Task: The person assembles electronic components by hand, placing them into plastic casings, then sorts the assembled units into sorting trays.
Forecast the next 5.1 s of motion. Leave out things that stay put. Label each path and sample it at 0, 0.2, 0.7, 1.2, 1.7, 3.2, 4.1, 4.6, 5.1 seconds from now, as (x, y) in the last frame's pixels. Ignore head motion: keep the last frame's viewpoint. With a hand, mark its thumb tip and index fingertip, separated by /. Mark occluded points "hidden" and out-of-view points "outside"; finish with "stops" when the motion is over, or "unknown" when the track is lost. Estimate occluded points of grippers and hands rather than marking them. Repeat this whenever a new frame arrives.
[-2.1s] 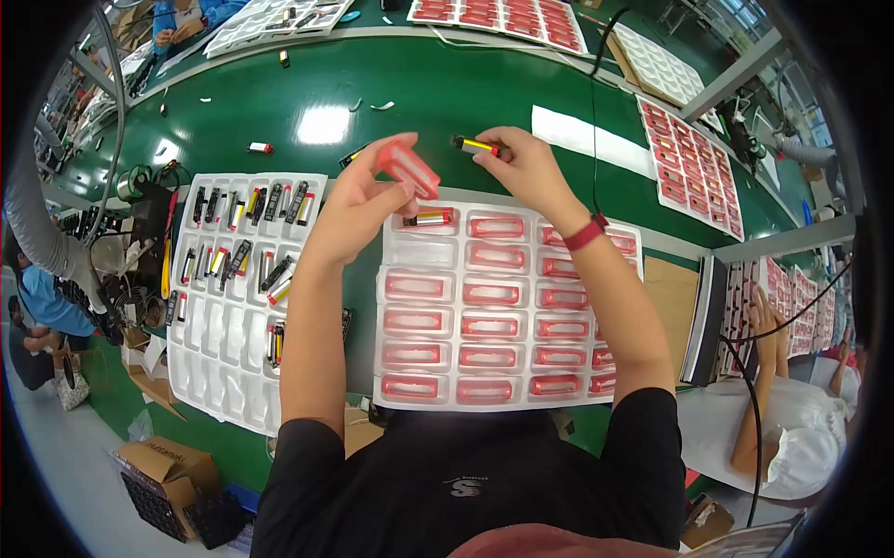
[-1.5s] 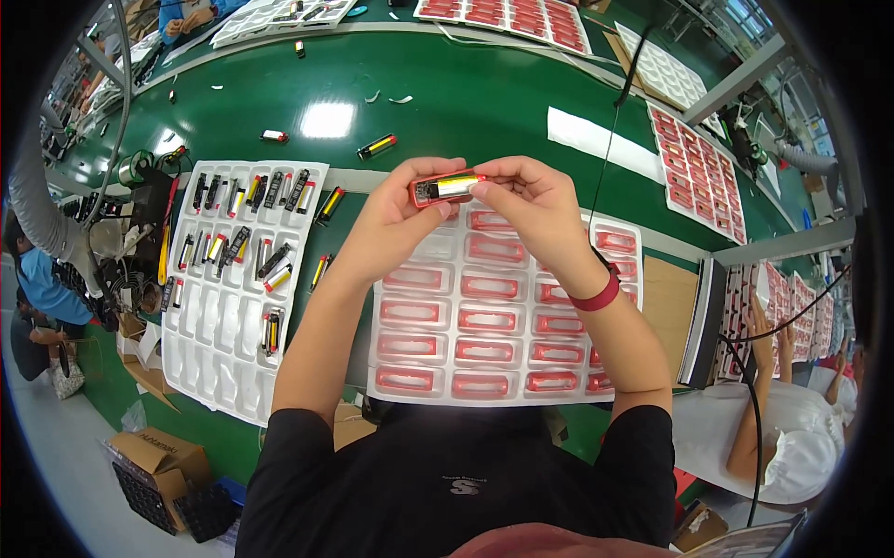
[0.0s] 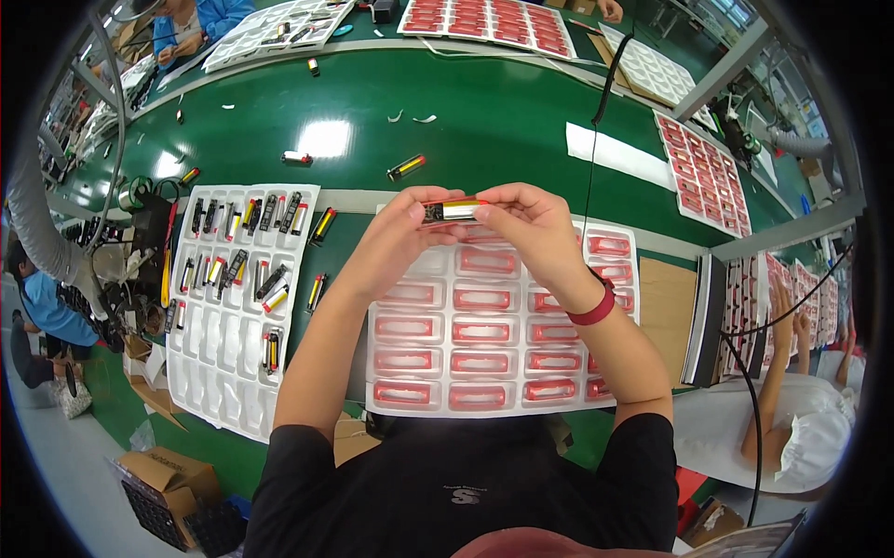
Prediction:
red plastic casing: (453, 213) (444, 213) (445, 222) (446, 221) (449, 212) (406, 261) stops
red plastic casing: (409, 294) (409, 294) (409, 294) (409, 294) (409, 294) (412, 295) (440, 205) (448, 213) (451, 215)
yellow battery module: (454, 209) (448, 210) (448, 219) (448, 218) (450, 212) (403, 260) stops
yellow battery module: (407, 166) (407, 166) (407, 166) (407, 166) (407, 166) (407, 166) (479, 205) (456, 213) (457, 216)
left hand: (424, 207)/(447, 195) (414, 193)/(449, 191) (414, 197)/(453, 200) (417, 196)/(454, 199) (441, 218)/(456, 194) (404, 309)/(409, 299) (437, 220)/(445, 183) (447, 225)/(455, 190) (440, 223)/(457, 195)
right hand: (484, 211)/(478, 198) (479, 211)/(475, 198) (474, 221)/(469, 207) (475, 220)/(472, 204) (480, 206)/(485, 182) (430, 239)/(425, 236) (502, 205)/(492, 189) (478, 214)/(473, 199) (478, 216)/(471, 202)

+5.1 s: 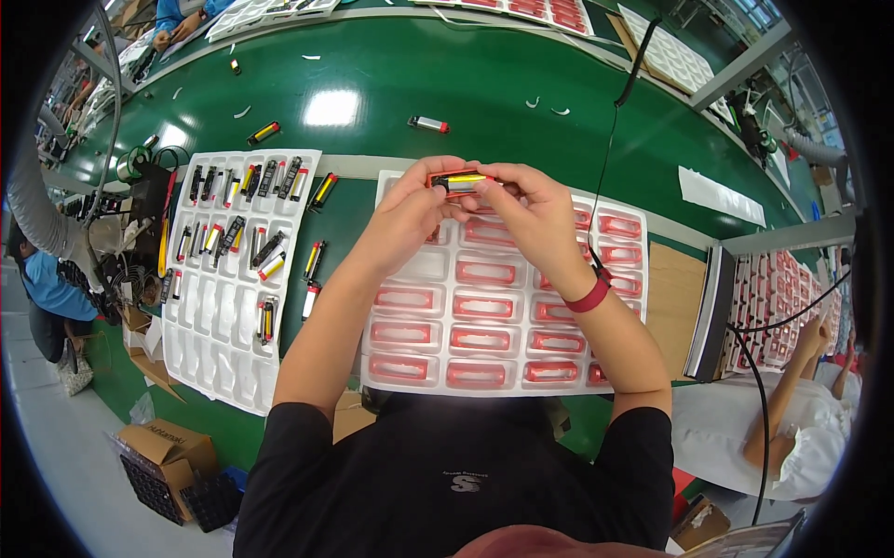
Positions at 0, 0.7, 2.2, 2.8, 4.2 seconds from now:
red plastic casing: (455, 183) (469, 189) (424, 271) stops
red plastic casing: (405, 297) (405, 297) (405, 297) (405, 297) (448, 187)
yellow battery module: (461, 181) (471, 201) (422, 271) stops
silver and yellow battery module: (429, 124) (429, 124) (453, 221) (460, 254) (450, 186)
left hand: (443, 190)/(463, 162) (449, 200)/(462, 175) (430, 231)/(430, 194) (427, 252)/(429, 229) (445, 205)/(451, 166)
right hand: (484, 184)/(477, 170) (497, 197)/(494, 178) (466, 228)/(459, 217) (469, 260)/(456, 246) (483, 182)/(480, 168)

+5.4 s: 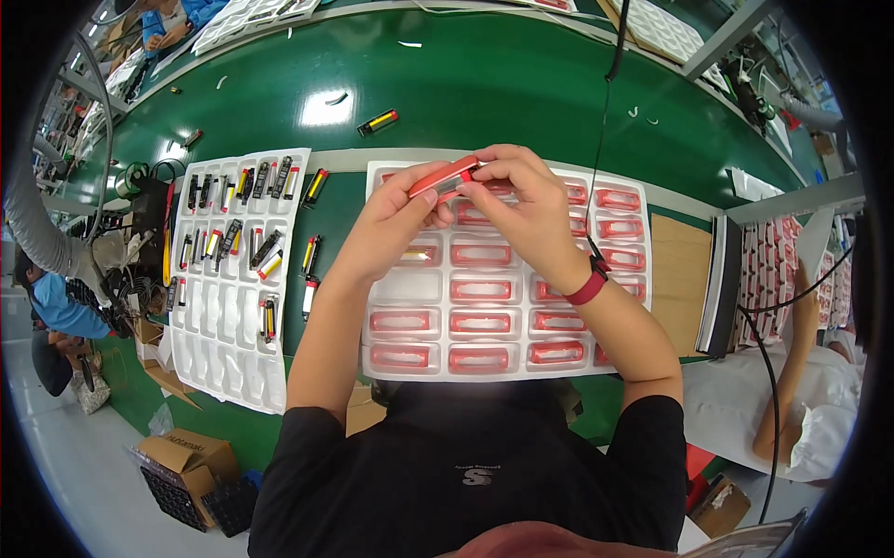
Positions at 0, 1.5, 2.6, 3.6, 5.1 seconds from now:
red plastic casing: (444, 176) (440, 177) (457, 182) (441, 171) (463, 191)
silver and yellow battery module: (450, 181) (436, 187) (445, 185) (472, 196) (451, 193)
left hand: (433, 190)/(451, 167) (453, 193)/(458, 187) (441, 192)/(454, 168) (428, 177)/(447, 165) (432, 183)/(464, 170)
right hand: (472, 188)/(477, 170) (465, 186)/(469, 172) (483, 182)/(494, 165) (484, 208)/(478, 184) (490, 187)/(496, 173)

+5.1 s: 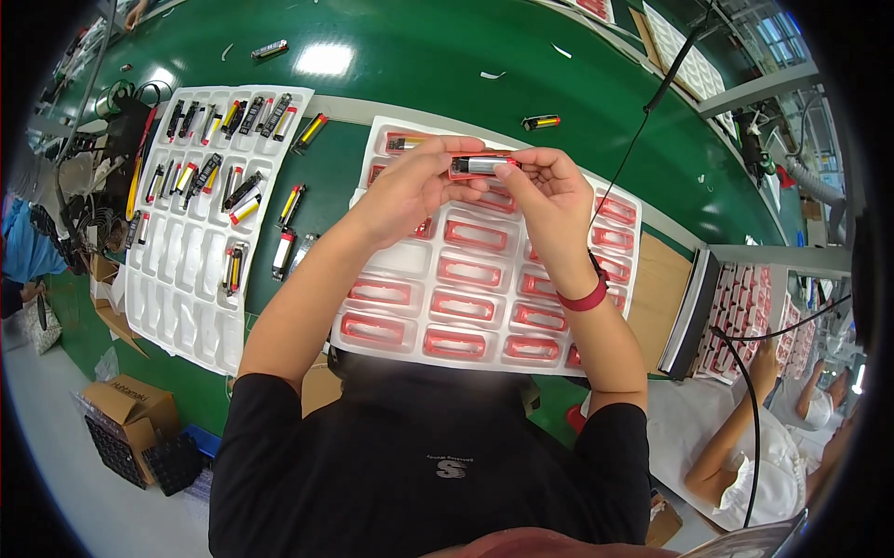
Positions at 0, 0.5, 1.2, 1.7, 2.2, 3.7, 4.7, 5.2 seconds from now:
red plastic casing: (479, 166) (480, 166) (475, 156) (473, 147) (465, 158) (483, 180) (484, 185) (480, 191)
silver and yellow battery module: (481, 165) (480, 165) (479, 163) (476, 156) (472, 169) (651, 264) stops
yellow battery module: (541, 121) (541, 121) (541, 121) (541, 121) (541, 121) (551, 162) (492, 181) (487, 187)
left hand: (445, 151)/(479, 145) (447, 156)/(478, 147) (461, 168)/(475, 151) (459, 160)/(473, 132) (459, 157)/(475, 141) (457, 168)/(483, 162) (472, 199)/(496, 165) (459, 201)/(488, 170)
right hand: (505, 168)/(513, 155) (501, 172)/(506, 158) (500, 168)/(511, 135) (493, 169)/(507, 154) (490, 191)/(502, 169) (567, 175)/(562, 160) (519, 185)/(519, 173) (513, 194)/(512, 182)

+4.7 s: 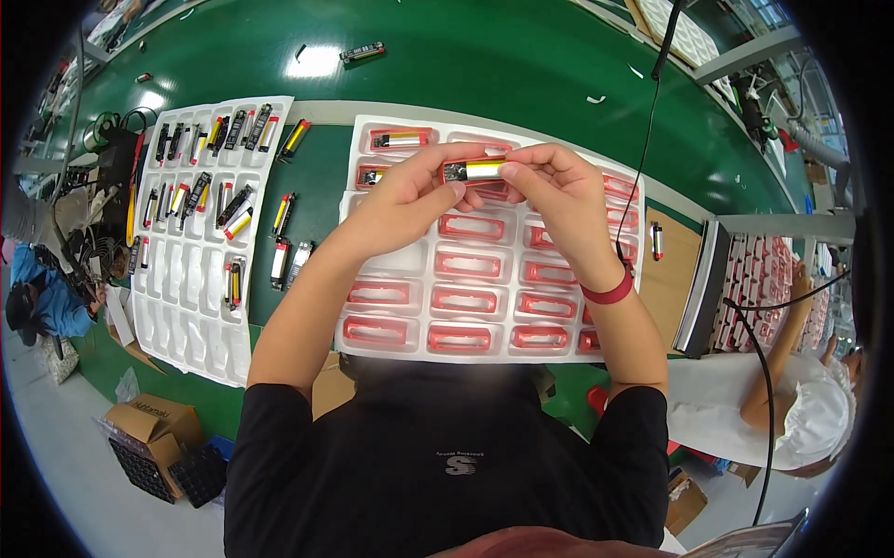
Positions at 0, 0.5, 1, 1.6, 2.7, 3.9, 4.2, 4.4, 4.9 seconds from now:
red plastic casing: (472, 174) (469, 181) (475, 181) (485, 178) (399, 263) stops
red plastic casing: (379, 293) (379, 293) (379, 293) (379, 293) (379, 293) (435, 207) (433, 217) (450, 177) (458, 187)
yellow battery module: (475, 170) (471, 177) (479, 179) (487, 191) (395, 261) stops
yellow battery module: (362, 53) (362, 53) (362, 53) (362, 53) (441, 53) (504, 212) (505, 229) (522, 160) (505, 135)
left hand: (461, 190)/(483, 152) (449, 193)/(476, 158) (447, 204)/(481, 159) (466, 193)/(488, 162) (379, 263)/(390, 249) (464, 221)/(466, 184) (459, 243)/(467, 206) (448, 172)/(469, 164) (434, 157)/(457, 124)
right hand: (508, 170)/(507, 158) (503, 181)/(501, 168) (508, 185)/(506, 172) (516, 193)/(512, 156) (453, 56)/(441, 47) (516, 204)/(508, 194) (512, 219)/(504, 212) (532, 169)/(516, 153) (534, 149)/(523, 127)

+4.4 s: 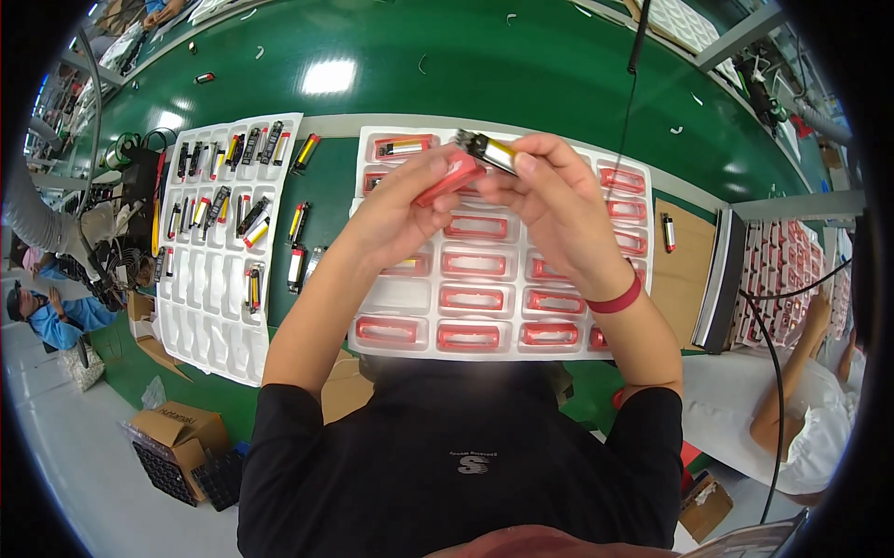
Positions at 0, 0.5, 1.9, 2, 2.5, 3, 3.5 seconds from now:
red plastic casing: (448, 179) (455, 187) (465, 174) (466, 171) (464, 165) (481, 196) (383, 296)
yellow battery module: (489, 151) (469, 131) (464, 172) (466, 176) (466, 170) hidden hidden
left hand: (445, 174)/(466, 165) (429, 160)/(452, 128) (459, 185)/(479, 149) (458, 191)/(479, 157) (454, 184)/(473, 152) (456, 206)/(468, 178) (394, 347)/(392, 338)
right hand: (520, 163)/(504, 150) (518, 143)/(505, 123) (502, 174)/(506, 154) (497, 183)/(500, 153) (495, 175)/(503, 149) (512, 203)/(505, 181) (410, 291)/(412, 284)

